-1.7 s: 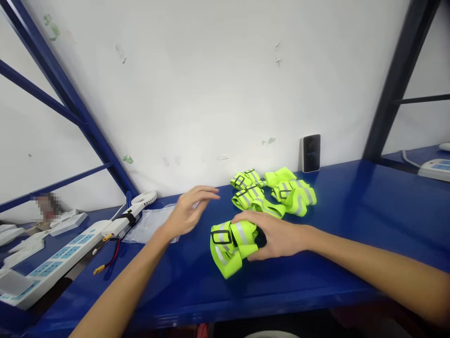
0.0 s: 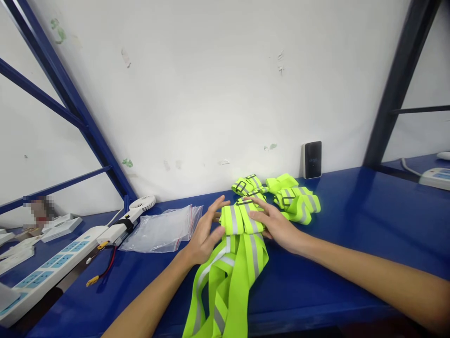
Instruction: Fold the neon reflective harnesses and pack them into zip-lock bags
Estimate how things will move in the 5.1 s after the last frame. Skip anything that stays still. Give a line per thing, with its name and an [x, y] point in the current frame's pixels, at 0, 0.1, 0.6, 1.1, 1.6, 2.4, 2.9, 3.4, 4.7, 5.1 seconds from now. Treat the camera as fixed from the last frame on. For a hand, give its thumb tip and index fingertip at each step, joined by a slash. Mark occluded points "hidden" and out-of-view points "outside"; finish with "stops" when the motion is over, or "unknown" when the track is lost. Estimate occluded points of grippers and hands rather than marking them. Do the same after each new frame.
neon reflective harness: [236, 253] [239, 253] [232, 259] [245, 256] [240, 262] [240, 265] [238, 268] [240, 260] [244, 263] [244, 264]
left hand: [224, 225]/[224, 197] [230, 239]/[230, 203] [225, 215]/[225, 227] [234, 222]/[228, 204] [226, 216]/[229, 214] [230, 221]/[231, 208] [223, 222]/[226, 215] [228, 227]/[229, 219] [234, 223]/[232, 208] [234, 221]/[232, 213]
right hand: [248, 212]/[244, 199] [250, 209]/[247, 196] [247, 234]/[246, 223] [256, 202]/[252, 196] [246, 222]/[242, 210] [246, 219]/[250, 224] [243, 238]/[239, 224] [240, 226]/[233, 227] [238, 238]/[244, 228] [242, 226]/[243, 225]

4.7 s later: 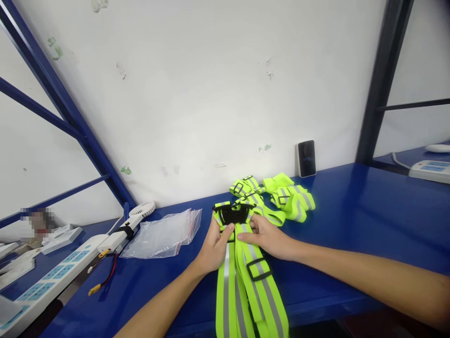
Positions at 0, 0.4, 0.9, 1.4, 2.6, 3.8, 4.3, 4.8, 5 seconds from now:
neon reflective harness: [243, 263] [242, 264] [244, 265] [244, 266] [242, 267] [251, 268] stops
right hand: [235, 239]/[241, 229] [238, 227]/[240, 226] [237, 227]/[238, 223] [239, 227]/[237, 208] [243, 225]/[237, 207] [242, 227]/[241, 215] [241, 225]/[240, 216] [240, 228]/[238, 204] [240, 223]/[239, 208]

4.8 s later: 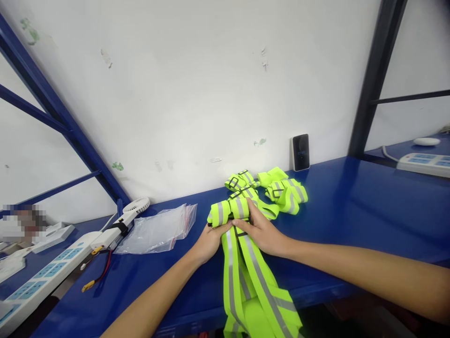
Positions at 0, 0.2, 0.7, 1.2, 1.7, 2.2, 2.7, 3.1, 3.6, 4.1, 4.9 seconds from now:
neon reflective harness: [246, 261] [246, 260] [247, 262] [242, 254] [236, 255] [237, 256] [237, 255] [230, 246] [232, 243] [231, 238] [240, 210]
left hand: [235, 221]/[238, 213] [237, 219]/[237, 226] [228, 212]/[226, 204] [232, 225]/[218, 195] [233, 221]/[232, 207] [231, 224]/[228, 207] [227, 217]/[225, 201] [227, 221]/[214, 193] [233, 224]/[225, 196] [233, 220]/[228, 200] [233, 226]/[223, 224]
right hand: [233, 221]/[232, 198] [234, 216]/[233, 202] [241, 216]/[236, 207] [237, 216]/[237, 196] [236, 215]/[237, 197] [235, 217]/[234, 206] [247, 225]/[232, 199] [239, 210]/[238, 189] [241, 217]/[237, 197] [236, 211]/[233, 205] [248, 191]/[249, 183]

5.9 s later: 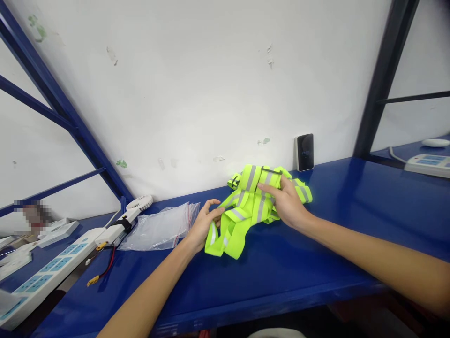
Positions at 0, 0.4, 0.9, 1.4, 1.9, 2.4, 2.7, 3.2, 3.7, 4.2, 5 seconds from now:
neon reflective harness: [250, 202] [258, 193] [256, 192] [254, 194] [256, 193] [258, 190] [257, 190] [254, 195] [249, 198] [251, 196] [256, 193]
left hand: [226, 208]/[220, 205] [221, 210]/[220, 198] [214, 203]/[205, 213] [223, 206]/[221, 208] [227, 215]/[222, 192] [218, 202]/[218, 196] [218, 205]/[222, 193] [226, 205]/[240, 216] [232, 220]/[231, 214] [220, 214]/[230, 204] [230, 224]/[230, 205]
right hand: [260, 182]/[261, 175] [267, 173]/[271, 164] [265, 176]/[268, 167] [263, 180]/[265, 171] [266, 177]/[268, 168] [268, 175]/[271, 164] [269, 174]/[273, 165] [264, 175]/[269, 165] [261, 176]/[263, 168] [264, 174]/[267, 167] [267, 175]/[268, 166]

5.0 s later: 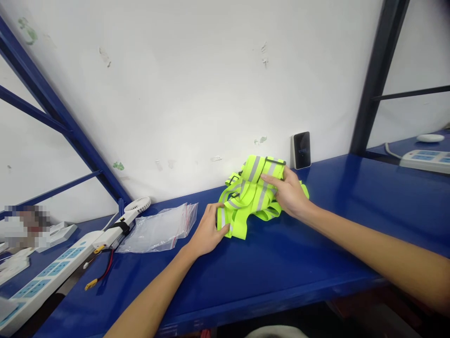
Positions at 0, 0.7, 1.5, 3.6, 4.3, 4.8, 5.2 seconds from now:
neon reflective harness: [253, 192] [254, 187] [259, 170] [219, 238] [219, 223] [221, 215] [224, 217]
left hand: [228, 225]/[228, 205] [215, 220]/[220, 219] [232, 237]/[248, 222] unknown
right hand: [263, 175]/[265, 166] [266, 169]/[269, 161] [269, 146]/[269, 139] [238, 225]/[221, 213] [229, 219]/[222, 196] [234, 212]/[221, 198] [235, 216]/[228, 207]

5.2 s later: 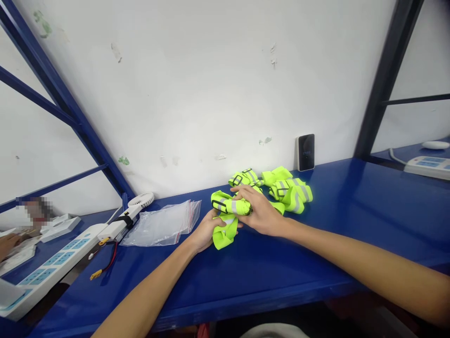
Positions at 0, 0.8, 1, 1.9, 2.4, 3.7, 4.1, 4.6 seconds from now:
neon reflective harness: [228, 214] [234, 195] [240, 187] [232, 208] [229, 207] [229, 222] [229, 228] [228, 222]
left hand: [228, 225]/[230, 210] [228, 213]/[228, 202] [226, 203]/[230, 204] [235, 211]/[237, 215] [232, 209]/[234, 216] [235, 229]/[232, 215] [220, 209]/[222, 217] [224, 206]/[224, 218]
right hand: [239, 213]/[232, 204] [242, 202]/[245, 193] [246, 192]/[256, 184] [251, 206]/[228, 198] [249, 207]/[226, 200] [230, 238]/[233, 223] [228, 241]/[232, 228] [233, 233]/[221, 204]

